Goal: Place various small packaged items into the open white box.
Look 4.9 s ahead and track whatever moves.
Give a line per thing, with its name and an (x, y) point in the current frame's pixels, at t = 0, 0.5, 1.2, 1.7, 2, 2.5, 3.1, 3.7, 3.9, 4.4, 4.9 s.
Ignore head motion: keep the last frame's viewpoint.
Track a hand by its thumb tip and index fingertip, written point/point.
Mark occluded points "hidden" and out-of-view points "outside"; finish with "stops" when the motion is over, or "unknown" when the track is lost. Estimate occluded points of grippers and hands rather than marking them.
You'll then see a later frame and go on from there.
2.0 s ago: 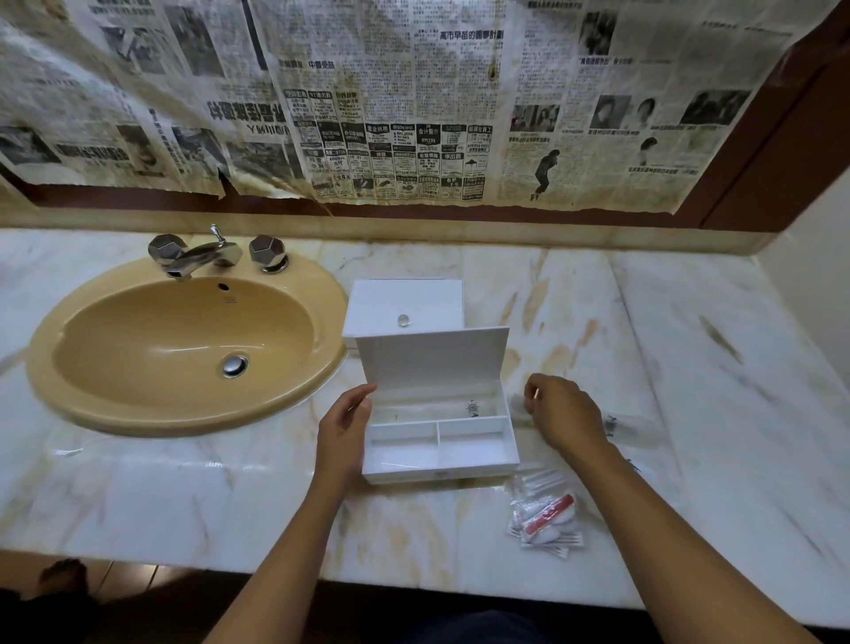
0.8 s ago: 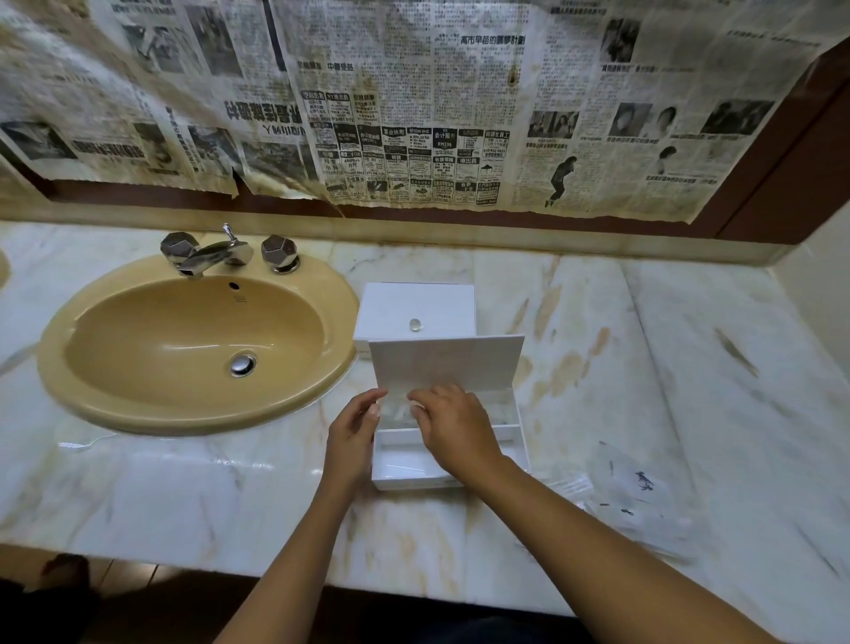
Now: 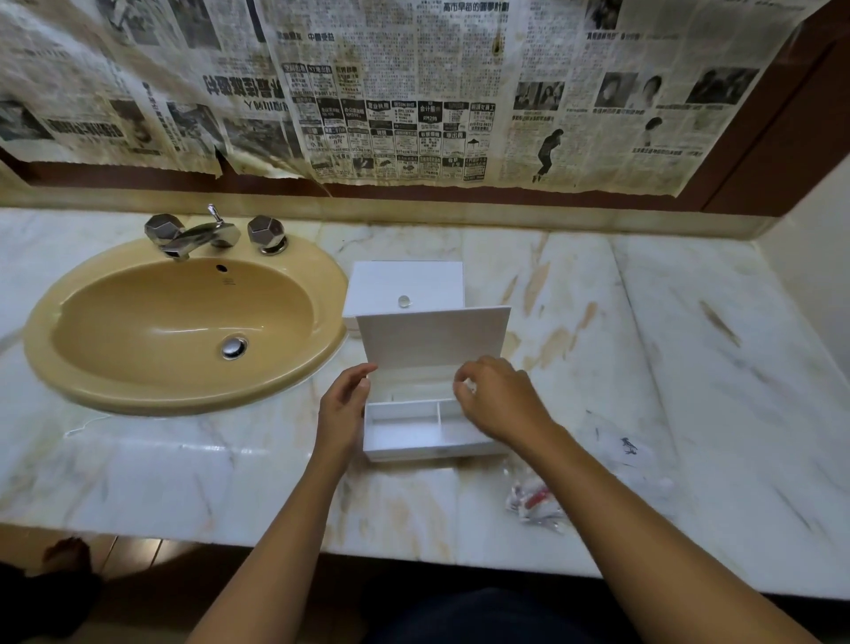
cotton swab packet with red file: hidden hidden hidden hidden (535, 414) (518, 371) (475, 414) (466, 427) stops
cotton swab packet with red file: hidden hidden hidden hidden hidden hidden hidden (495, 380) (496, 367) (467, 365) (460, 402)
cotton swab packet with red file: (537, 501) (537, 501) (530, 449) (539, 448) (539, 444) (548, 480) stops
right hand: (456, 378)/(456, 377) (539, 509)/(514, 400) (514, 454)/(514, 383) (530, 442)/(518, 389) (530, 416)/(530, 390) (498, 379)/(501, 371) (476, 426)/(473, 409) (503, 385)/(480, 376) (496, 376)/(487, 375) (465, 376)/(448, 367) (462, 408)/(448, 405)

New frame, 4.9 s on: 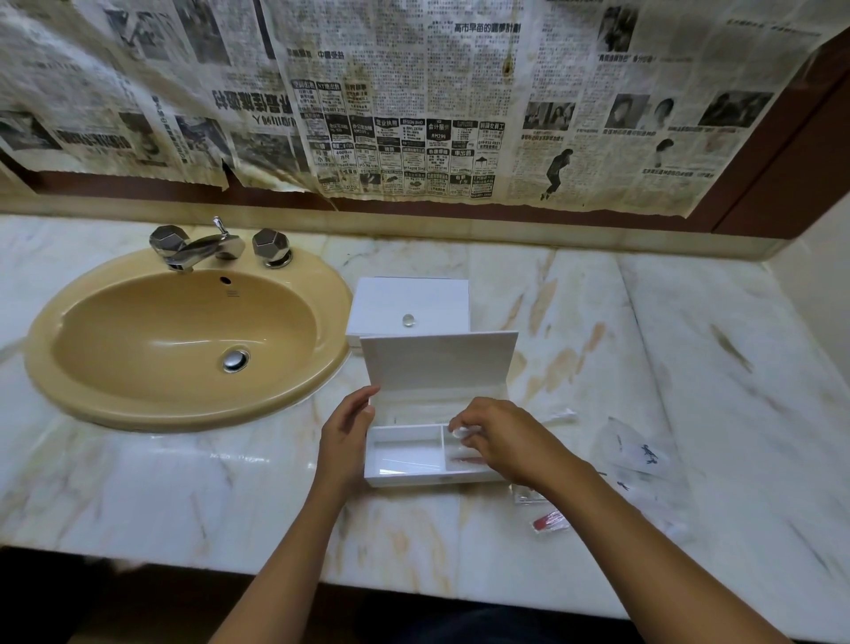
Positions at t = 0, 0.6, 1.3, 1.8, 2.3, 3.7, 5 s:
cotton swab packet with red file: (465, 433) (468, 438) (476, 457) (476, 457) (476, 457) (476, 457) hidden
cotton swab packet with red file: (554, 417) (554, 417) (543, 420) (536, 422) (537, 417) (473, 426) (461, 450)
right hand: (466, 434)/(452, 431) (473, 426)/(454, 413) (524, 392)/(509, 384) (556, 424)/(535, 405) (539, 427)/(531, 405) (467, 429)/(462, 415) (445, 448)/(460, 462)

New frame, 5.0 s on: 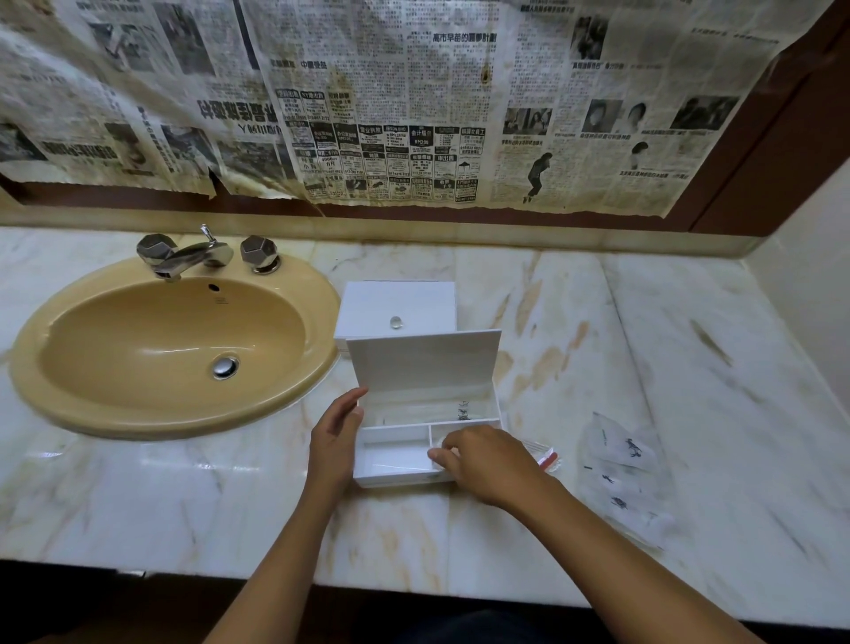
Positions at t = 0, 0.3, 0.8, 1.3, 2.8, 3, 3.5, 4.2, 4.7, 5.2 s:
cotton swab packet with red file: hidden hidden hidden hidden (521, 397) (530, 356) (461, 410) (452, 440) (455, 452) (455, 452)
cotton swab packet with red file: (543, 459) (543, 459) (543, 459) (536, 479) (527, 476) stops
cotton swab packet with red file: (541, 513) (541, 513) (538, 519) (538, 489) (558, 480) stops
right hand: (432, 446)/(447, 459) (482, 401)/(474, 393) (529, 518)/(508, 410) (523, 490)/(513, 413) (519, 398)/(524, 405) (520, 357)/(530, 361) (456, 413)/(458, 415) (459, 435)/(449, 438) (479, 403)/(469, 405) (466, 422)/(460, 428)

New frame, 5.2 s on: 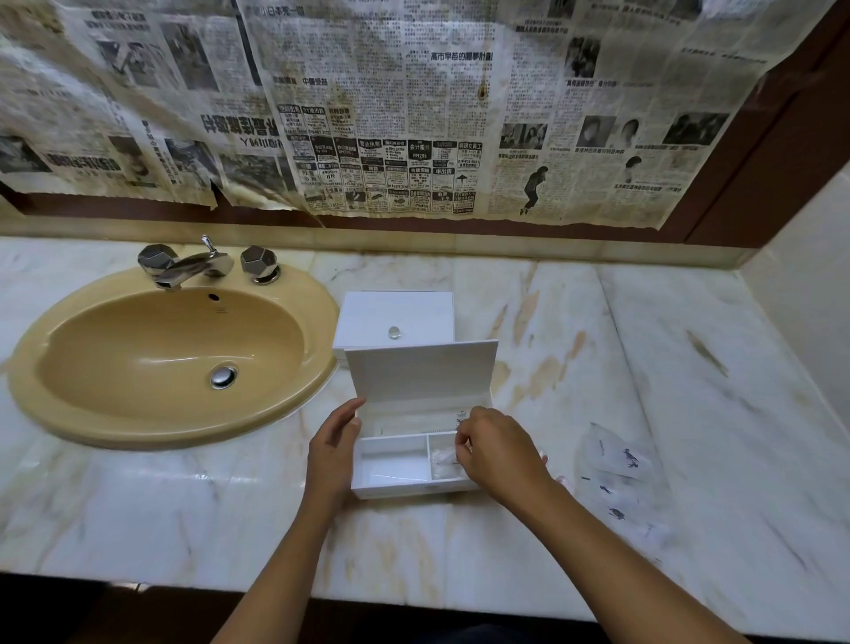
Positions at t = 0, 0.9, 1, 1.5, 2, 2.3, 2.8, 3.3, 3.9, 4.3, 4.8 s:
cotton swab packet with red file: (462, 436) (448, 455) (447, 455) (445, 453) (460, 457) (460, 457) (460, 457) (460, 457) (460, 457) hidden hidden
cotton swab packet with red file: (523, 487) (523, 487) (523, 487) (523, 487) (523, 487) (518, 491) (520, 449) (515, 417) (458, 436) (450, 452) (452, 454)
right hand: (464, 433)/(457, 438) (461, 450)/(458, 451) (470, 451)/(457, 457) (444, 454)/(449, 467) (526, 446)/(509, 411) (534, 502)/(504, 446) (519, 435)/(525, 436) (516, 409)/(522, 422) (462, 441)/(460, 435) (469, 451)/(459, 459) (469, 427)/(448, 398)

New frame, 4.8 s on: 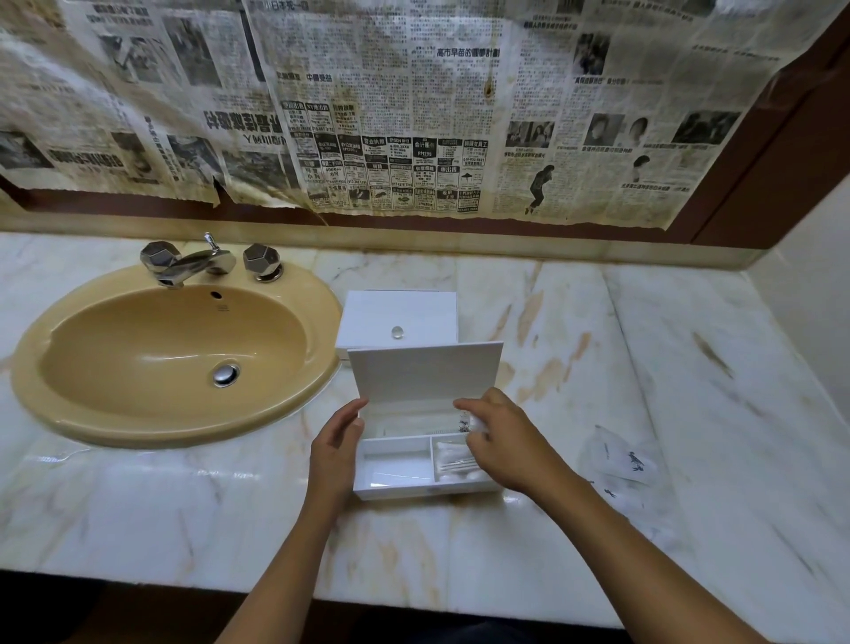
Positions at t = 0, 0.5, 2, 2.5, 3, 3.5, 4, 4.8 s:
cotton swab packet with red file: hidden hidden hidden (457, 443) (449, 462) (467, 460) stops
frosted packet with black characters: (643, 526) (643, 526) (643, 526) (643, 526) (643, 526) (643, 526) (609, 513) (536, 484)
right hand: (473, 429)/(452, 400) (468, 454)/(444, 455) (539, 452)/(521, 431) (470, 444)/(451, 435) (460, 454)/(442, 447) (524, 420)/(518, 407) (579, 455)/(608, 436) (539, 425)/(536, 401)

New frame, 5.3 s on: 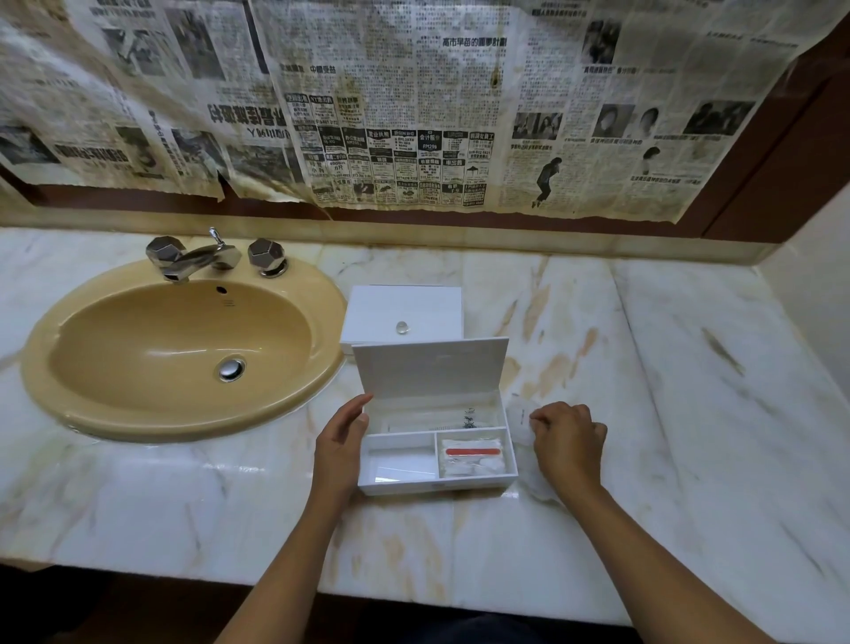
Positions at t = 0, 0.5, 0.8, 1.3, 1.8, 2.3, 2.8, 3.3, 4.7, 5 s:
frosted packet with black characters: (525, 418) (459, 388) (383, 453) (375, 461) (376, 462) (393, 464) (393, 464) (393, 464) hidden hidden
frosted packet with black characters: hidden (532, 431) (532, 431) (532, 431) (532, 431) (532, 431) (532, 431) (528, 426) (366, 457) (365, 458)
right hand: (544, 415)/(537, 416) (477, 397)/(468, 399) (402, 443)/(400, 448) (398, 468)/(389, 457) (343, 496)/(377, 468) (366, 449)/(374, 440) (543, 405)/(539, 391) (539, 424)/(538, 424) (373, 464)/(388, 473) (350, 475)/(397, 476)

